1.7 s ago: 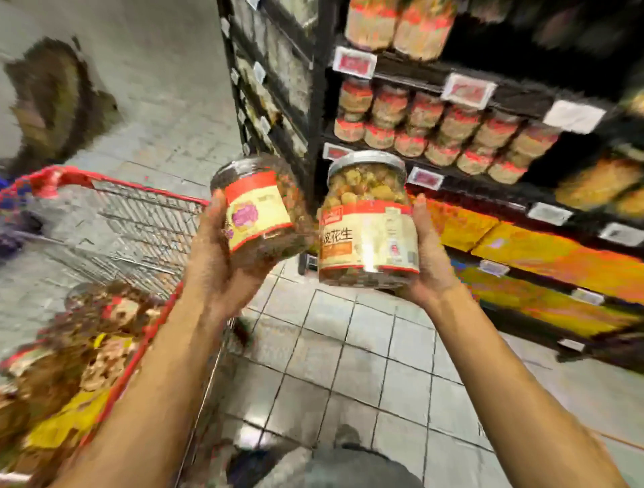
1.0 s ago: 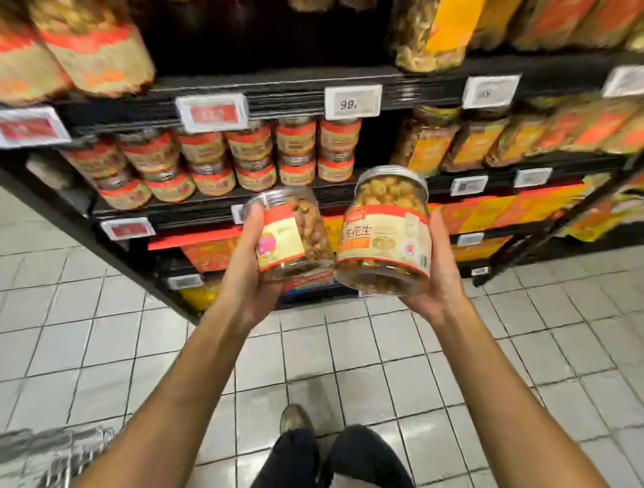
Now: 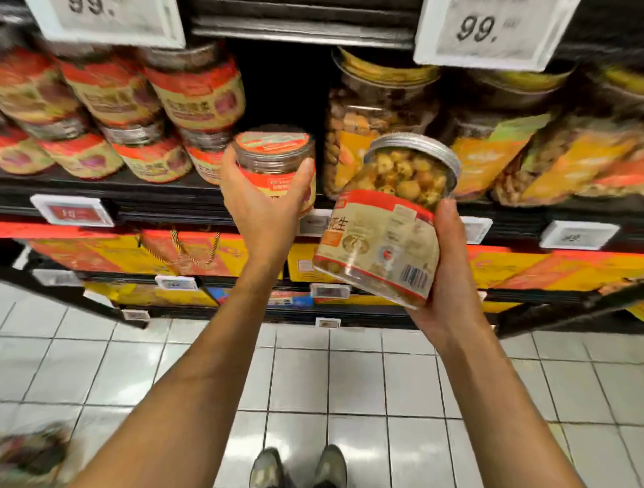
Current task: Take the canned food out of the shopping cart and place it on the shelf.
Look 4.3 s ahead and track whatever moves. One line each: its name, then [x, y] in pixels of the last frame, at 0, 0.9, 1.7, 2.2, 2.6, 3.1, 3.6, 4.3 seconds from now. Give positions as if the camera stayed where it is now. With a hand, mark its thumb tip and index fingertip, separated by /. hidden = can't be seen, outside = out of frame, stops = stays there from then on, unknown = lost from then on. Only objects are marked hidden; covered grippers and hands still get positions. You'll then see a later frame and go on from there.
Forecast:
small cashew jar with red and yellow label: [275, 169] [290, 158] stops
large coated-peanut jar with silver lid: [387, 219] [363, 227] outside outside outside stops
left hand: [311, 161]/[242, 146] [252, 204]/[270, 209] unknown
right hand: [436, 207]/[379, 200] [406, 198]/[355, 198] unknown

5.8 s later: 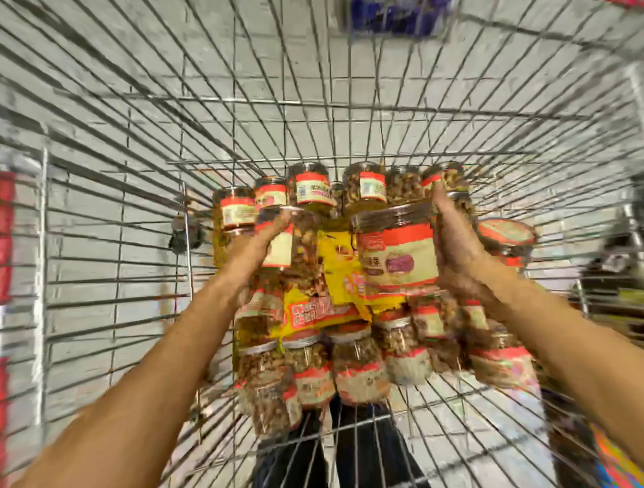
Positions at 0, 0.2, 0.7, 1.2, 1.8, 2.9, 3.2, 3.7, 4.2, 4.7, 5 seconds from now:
small cashew jar with red and yellow label: [287, 244] [397, 280] hidden hidden outside outside stops
small cashew jar with red and yellow label: [396, 250] outside hidden hidden outside outside outside outside outside hidden hidden
left hand: [297, 210]/[303, 225] [369, 193]/[448, 265] unknown
right hand: [450, 176]/[391, 207] outside unknown

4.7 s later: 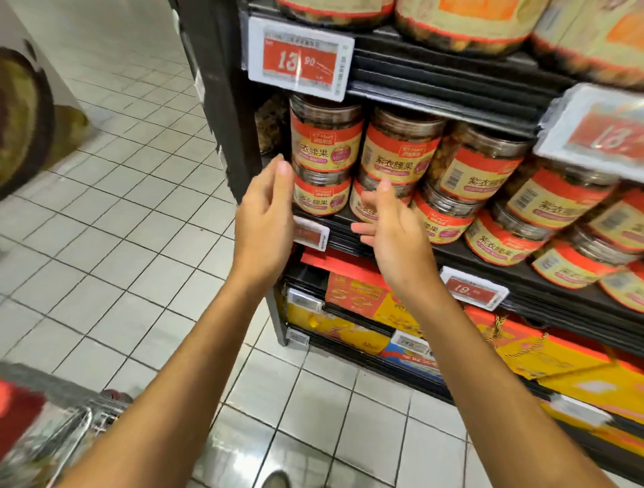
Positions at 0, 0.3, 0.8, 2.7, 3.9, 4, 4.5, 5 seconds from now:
small cashew jar with red and yellow label: hidden hidden hidden outside hidden hidden [395, 381] [380, 215]
small cashew jar with red and yellow label: hidden hidden hidden hidden hidden hidden outside [470, 270]
left hand: [282, 159]/[303, 155] [68, 370]/[129, 389] unknown
right hand: [382, 177]/[350, 205] [290, 266]/[241, 302] unknown

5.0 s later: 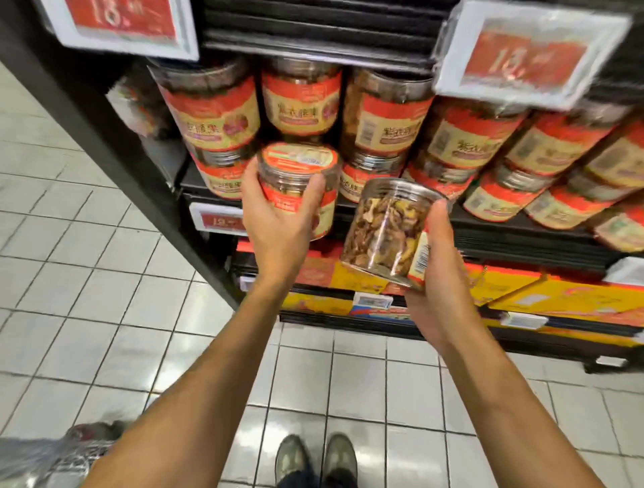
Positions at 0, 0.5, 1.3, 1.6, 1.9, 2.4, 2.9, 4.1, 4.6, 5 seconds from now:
small cashew jar with red and yellow label: [297, 189] [303, 170] [302, 184] stops
small cashew jar with red and yellow label: [392, 233] [392, 221] [334, 196] [298, 136] [311, 128] [302, 116] stops
left hand: [314, 171]/[265, 157] [311, 199]/[261, 167] [325, 177]/[310, 160] [287, 120]/[268, 122] [288, 148]/[267, 137] [269, 156]/[262, 131] [220, 219]/[254, 222] unknown
right hand: [432, 206]/[383, 205] [429, 192]/[385, 194] [431, 163]/[365, 154] [394, 142]/[349, 123] [361, 152]/[347, 136] [348, 154]/[333, 135] [360, 189]/[329, 202] unknown

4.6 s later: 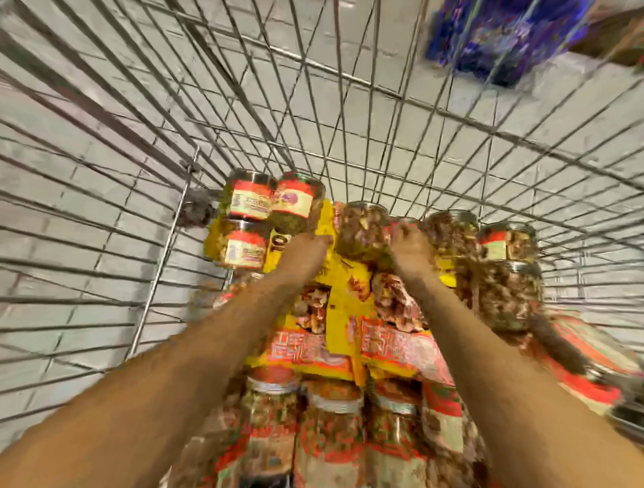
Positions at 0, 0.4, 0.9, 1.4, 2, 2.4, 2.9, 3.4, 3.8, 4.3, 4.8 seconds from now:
small cashew jar with red and yellow label: [296, 201] [296, 201] [296, 201] [327, 210] [404, 198] hidden hidden hidden hidden hidden hidden
small cashew jar with red and yellow label: [362, 231] [363, 239] [363, 249] [383, 242] outside hidden hidden hidden hidden hidden hidden

